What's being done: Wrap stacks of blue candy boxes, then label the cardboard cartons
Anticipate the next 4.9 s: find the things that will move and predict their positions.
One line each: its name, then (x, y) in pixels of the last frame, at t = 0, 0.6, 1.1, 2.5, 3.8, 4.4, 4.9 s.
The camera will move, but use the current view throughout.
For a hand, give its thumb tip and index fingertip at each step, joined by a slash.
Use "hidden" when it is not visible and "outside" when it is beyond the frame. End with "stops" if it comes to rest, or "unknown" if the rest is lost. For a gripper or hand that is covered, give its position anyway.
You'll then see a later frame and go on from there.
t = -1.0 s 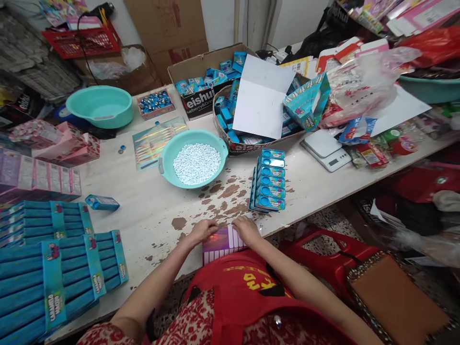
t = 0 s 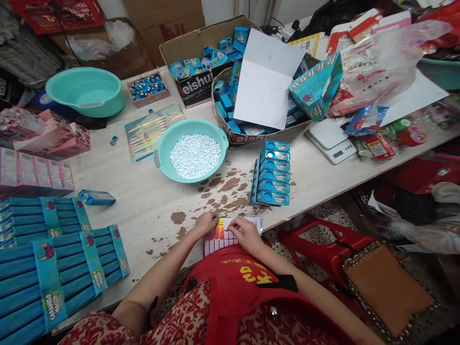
holographic sticker sheet: (227, 237) (236, 234) (236, 234) (228, 236) (239, 231) (228, 235) (228, 235)
holographic sticker strip: (226, 228) (266, 205) (268, 195) stops
left hand: (217, 218)/(218, 222) (261, 205)/(257, 207) (258, 194)/(256, 192) (214, 221)/(213, 226) (259, 189)/(256, 180) (211, 223)/(207, 229) (210, 221)/(209, 227)
right hand: (230, 226)/(230, 229) (276, 206)/(274, 205) (278, 193)/(281, 194) (222, 232)/(219, 228) (281, 182)/(292, 183) (225, 226)/(220, 216) (219, 232)/(216, 229)

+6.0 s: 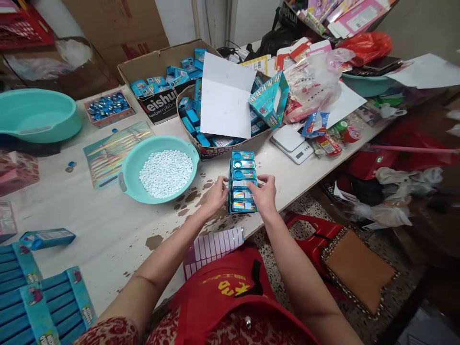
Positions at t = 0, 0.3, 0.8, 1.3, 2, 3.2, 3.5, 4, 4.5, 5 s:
holographic sticker strip: hidden hidden hidden hidden hidden hidden hidden (185, 249) (186, 240) (218, 195)
left hand: (229, 185)/(229, 181) (234, 208)/(228, 192) (189, 246)/(189, 246) (187, 240)/(188, 240) (233, 174)/(230, 171) (188, 245)/(184, 253) (186, 244)/(183, 252) (187, 242)/(183, 249) (182, 234)/(183, 240) (212, 197)/(210, 204)
right hand: (247, 181)/(258, 177) (255, 181)/(260, 176) (196, 251)/(189, 242) (192, 247)/(192, 249) (246, 172)/(247, 175) (189, 254)/(183, 242) (190, 257)/(182, 249) (190, 246)/(189, 250) (187, 234)/(186, 240) (226, 188)/(227, 191)

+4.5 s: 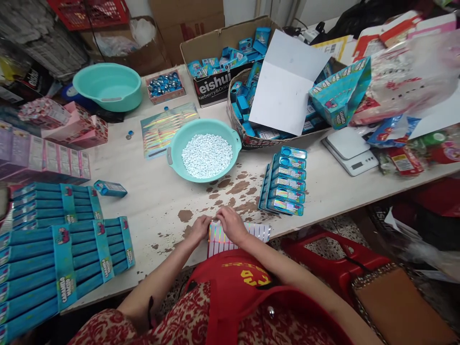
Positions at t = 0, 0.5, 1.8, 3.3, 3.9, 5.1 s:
holographic sticker sheet: (236, 238) (239, 237) (239, 237) (255, 252) (240, 263) (240, 242)
holographic sticker strip: (216, 220) (262, 187) (287, 164) hidden hidden hidden
left hand: (212, 214)/(211, 220) (256, 187)/(251, 193) (283, 169)/(277, 160) (229, 240)/(221, 230) (222, 257)/(213, 244) (251, 230)/(251, 232)
right hand: (218, 216)/(217, 220) (273, 181)/(273, 184) (295, 157)/(297, 160) (284, 284)/(282, 263) (269, 266)/(270, 250) (265, 232)/(264, 226)

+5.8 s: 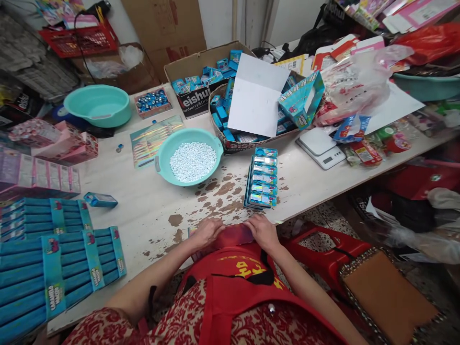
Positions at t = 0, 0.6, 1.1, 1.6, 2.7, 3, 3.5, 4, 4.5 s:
holographic sticker sheet: (224, 238) (216, 242) (213, 241) (215, 238) (216, 243) (215, 240) (217, 235) stops
left hand: (225, 226)/(221, 232) (214, 230)/(204, 237) (199, 236)/(184, 238) (194, 230)/(196, 225) (204, 233)/(201, 240) (204, 225)/(203, 229) (230, 218)/(230, 224) (230, 218)/(230, 223) (230, 210)/(233, 209)
right hand: (244, 222)/(246, 223) (230, 223)/(232, 226) (228, 223)/(230, 225) (229, 221)/(231, 224) (226, 224)/(227, 226) (236, 221)/(234, 223) (240, 216)/(235, 210) (239, 225)/(232, 218) (245, 222)/(244, 226)

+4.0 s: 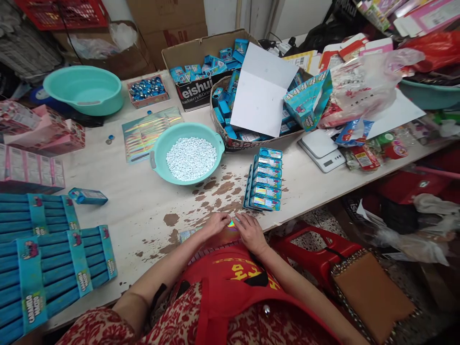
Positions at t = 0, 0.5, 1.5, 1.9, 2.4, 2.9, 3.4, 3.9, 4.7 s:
stack of blue candy boxes: (265, 179) (265, 179) (265, 179) (265, 179) (265, 180) (188, 226) (144, 230) stops
holographic sticker strip: hidden (244, 227) (265, 150) (266, 153) (267, 152) (183, 187) (136, 205) (136, 204) hidden
left hand: (229, 220)/(229, 224) (230, 211)/(232, 210) (261, 149)/(260, 145) (257, 154)/(251, 157) (256, 157)/(263, 158) (181, 212)/(182, 204) (142, 221)/(140, 216) (219, 220)/(219, 217) (223, 217)/(222, 222)
right hand: (238, 227)/(231, 220) (248, 227)/(246, 231) (273, 148)/(272, 151) (273, 150)/(282, 150) (286, 155)/(266, 157) (199, 210)/(202, 192) (219, 210)/(214, 209) (227, 217)/(226, 216) (227, 223)/(223, 216)

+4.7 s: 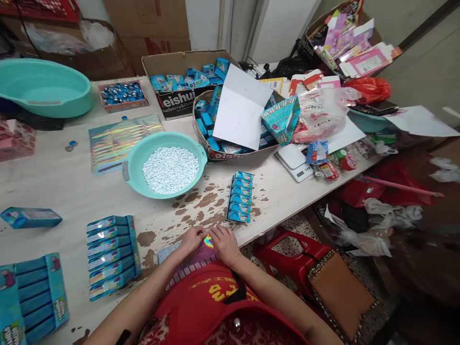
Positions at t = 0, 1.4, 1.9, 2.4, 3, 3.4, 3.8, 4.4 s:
holographic sticker sheet: (190, 259) (203, 254) (197, 256) (193, 261) (191, 259) (191, 257) (200, 257) (200, 257)
holographic sticker strip: hidden hidden hidden hidden hidden hidden (230, 222) (239, 208)
left hand: (205, 233)/(204, 238) (226, 212)/(228, 208) (214, 224)/(219, 219) (201, 244)/(201, 246) (200, 239)/(200, 244) (197, 233)/(200, 235) (227, 222)/(227, 228) (226, 206)/(227, 203)
right hand: (210, 239)/(205, 232) (242, 215)/(249, 215) (250, 215)/(253, 214) (217, 233)/(211, 233) (210, 245)/(201, 239) (211, 241)/(210, 245) (235, 218)/(236, 220) (245, 205)/(252, 205)

